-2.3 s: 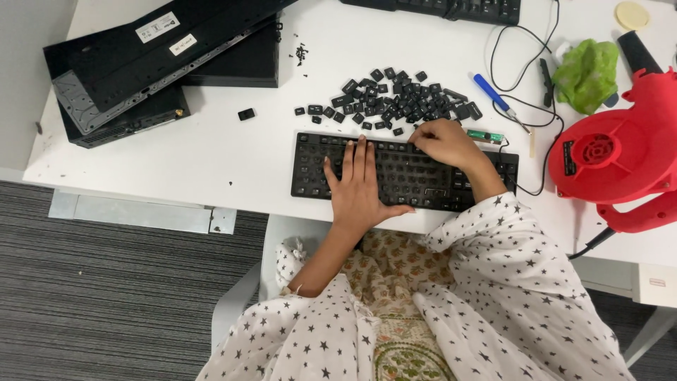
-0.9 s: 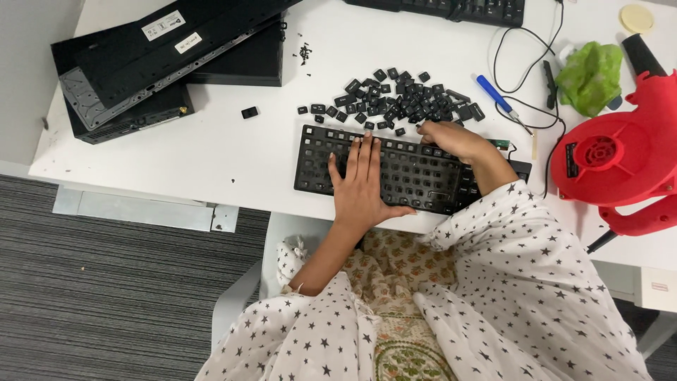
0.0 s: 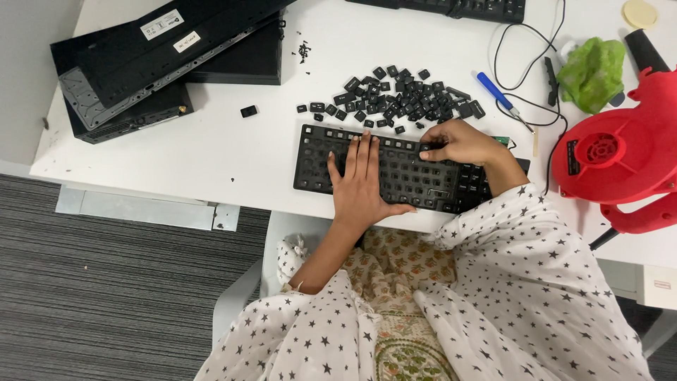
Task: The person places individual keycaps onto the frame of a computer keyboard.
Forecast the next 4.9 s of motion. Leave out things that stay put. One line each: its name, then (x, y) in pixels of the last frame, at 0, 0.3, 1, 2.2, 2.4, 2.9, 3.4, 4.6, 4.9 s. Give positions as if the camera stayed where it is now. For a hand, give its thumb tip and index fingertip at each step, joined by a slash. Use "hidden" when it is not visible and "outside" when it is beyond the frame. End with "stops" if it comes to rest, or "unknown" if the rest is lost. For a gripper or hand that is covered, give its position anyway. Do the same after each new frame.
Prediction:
black keyboard frame: (410, 170) (411, 173) (410, 176) (410, 172) (409, 177) (408, 182) (406, 184) (401, 183) (401, 183)
black keycap: hidden hidden hidden hidden hidden hidden (428, 157) (404, 139) (406, 138)
left hand: (416, 211)/(371, 142) (416, 212)/(370, 143) (415, 211)/(368, 145) (422, 170)/(395, 137) (427, 166)/(422, 146) (428, 159)/(423, 151) (424, 158)/(423, 149) (408, 143)/(405, 137) (417, 144)/(410, 123)
right hand: (423, 161)/(421, 152) (420, 159)/(419, 143) (428, 145)/(428, 142) (417, 125)/(430, 150) (419, 119)/(429, 137) (421, 116)/(426, 151) (423, 117)/(426, 147) (465, 120)/(449, 135) (447, 144)/(445, 142)

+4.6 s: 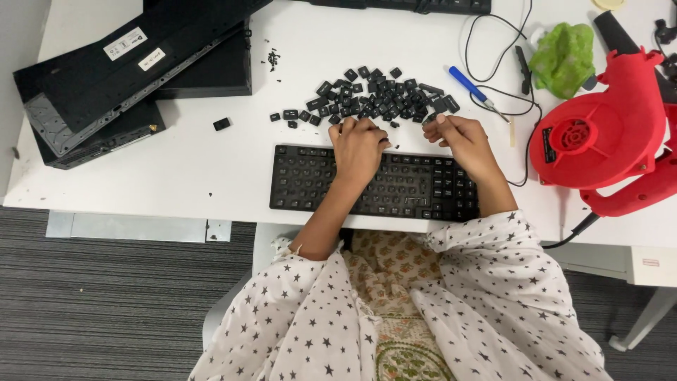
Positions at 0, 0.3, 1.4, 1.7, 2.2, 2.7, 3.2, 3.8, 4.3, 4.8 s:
black keycap: hidden hidden hidden hidden hidden hidden hidden hidden (415, 148) (377, 131)
left hand: (387, 143)/(383, 137) (395, 142)/(387, 123) (421, 227)/(396, 149) (421, 225)/(402, 147) (430, 213)/(407, 148) (420, 160)/(410, 148) (419, 157)/(410, 150) (408, 155)/(411, 148) (405, 150)/(409, 145) (384, 134)/(374, 127)
right hand: (440, 116)/(427, 131) (424, 141)/(423, 138) (424, 147)/(419, 147) (421, 141)/(416, 148) (413, 134)/(412, 150) (413, 127)/(413, 143) (413, 127)/(412, 134) (412, 127)/(411, 130) (411, 123)/(414, 135) (412, 118)/(406, 151)

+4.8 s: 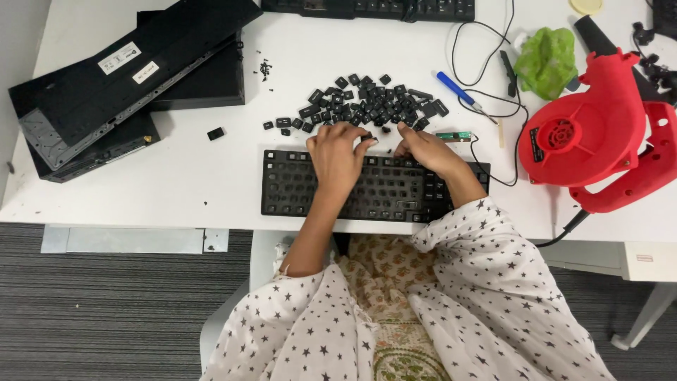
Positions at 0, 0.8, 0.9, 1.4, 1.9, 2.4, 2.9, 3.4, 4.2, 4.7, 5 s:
left hand: (374, 141)/(364, 134) (415, 236)/(393, 150) (407, 240)/(393, 151) (412, 232)/(394, 150) (414, 169)/(406, 155) (411, 163)/(404, 161) (410, 164)/(406, 154) (403, 165)/(407, 155) (429, 180)/(402, 152) (410, 163)/(408, 153) (409, 159)/(403, 156)
right hand: (401, 124)/(397, 156) (403, 124)/(405, 152) (403, 125)/(404, 153) (400, 130)/(412, 146) (399, 128)/(408, 145) (399, 128)/(406, 152) (400, 128)/(412, 145) (399, 125)/(411, 142) (401, 124)/(412, 141) (401, 122)/(409, 143) (399, 122)/(408, 146)

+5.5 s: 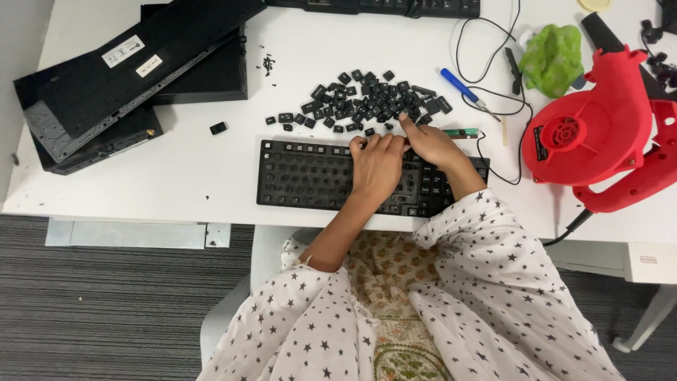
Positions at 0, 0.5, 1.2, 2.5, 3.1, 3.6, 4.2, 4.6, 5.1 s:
black keycap: (405, 147) (360, 138) (361, 145) stops
left hand: (401, 148)/(399, 146) (362, 142)/(361, 135) (397, 238)/(391, 144) (407, 225)/(394, 151) (405, 226)/(393, 154) (405, 229)/(392, 156) (406, 228)/(399, 152) (420, 223)/(406, 152) (417, 163)/(405, 155)
right hand: (402, 119)/(409, 149) (403, 118)/(405, 155) (403, 119)/(405, 152) (417, 150)/(417, 144) (416, 160)/(413, 150) (416, 168)/(411, 156) (411, 142)/(414, 158) (409, 142)/(410, 157) (410, 125)/(414, 154)

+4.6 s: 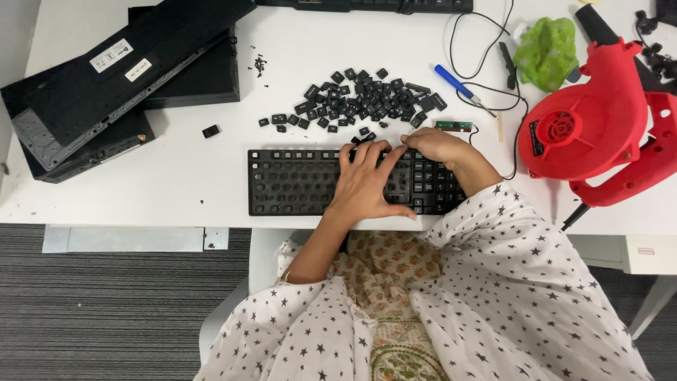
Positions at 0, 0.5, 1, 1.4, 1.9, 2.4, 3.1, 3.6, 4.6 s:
left hand: (414, 220)/(399, 149) (410, 160)/(398, 152) (398, 148)/(396, 147) (400, 152)/(400, 147) (412, 163)/(399, 154) (411, 168)/(396, 164) (411, 174)/(402, 166) (404, 175)/(397, 164) (416, 176)/(399, 167)
right hand: (402, 138)/(403, 153) (403, 121)/(407, 150) (404, 118)/(412, 147) (404, 118)/(411, 145) (407, 115)/(406, 150) (407, 117)/(403, 155) (412, 166)/(406, 157) (403, 166)/(411, 160) (406, 162)/(406, 154)

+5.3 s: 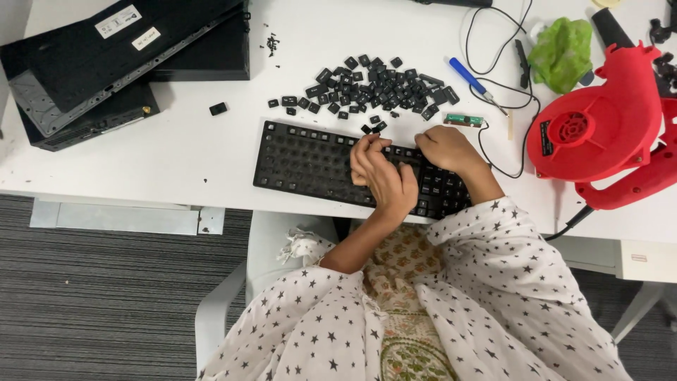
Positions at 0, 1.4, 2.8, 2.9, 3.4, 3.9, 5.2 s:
black keyboard frame: (369, 171) (368, 167) (367, 171) (366, 170) (382, 180) (382, 180) (382, 173)
black keycap: hidden hidden (409, 150) (412, 149) (404, 122) (432, 134) (432, 134)
left hand: (402, 164)/(388, 145) (433, 166)/(394, 126) (425, 163)/(389, 125) (418, 165)/(388, 124) (414, 167)/(393, 132) (405, 188)/(401, 158) (441, 205)/(422, 168)
right hand: (420, 137)/(426, 147) (415, 144)/(425, 156) (415, 156)/(415, 141) (411, 154)/(414, 143) (410, 133)/(417, 127) (458, 144)/(465, 135) (471, 189)/(475, 180)

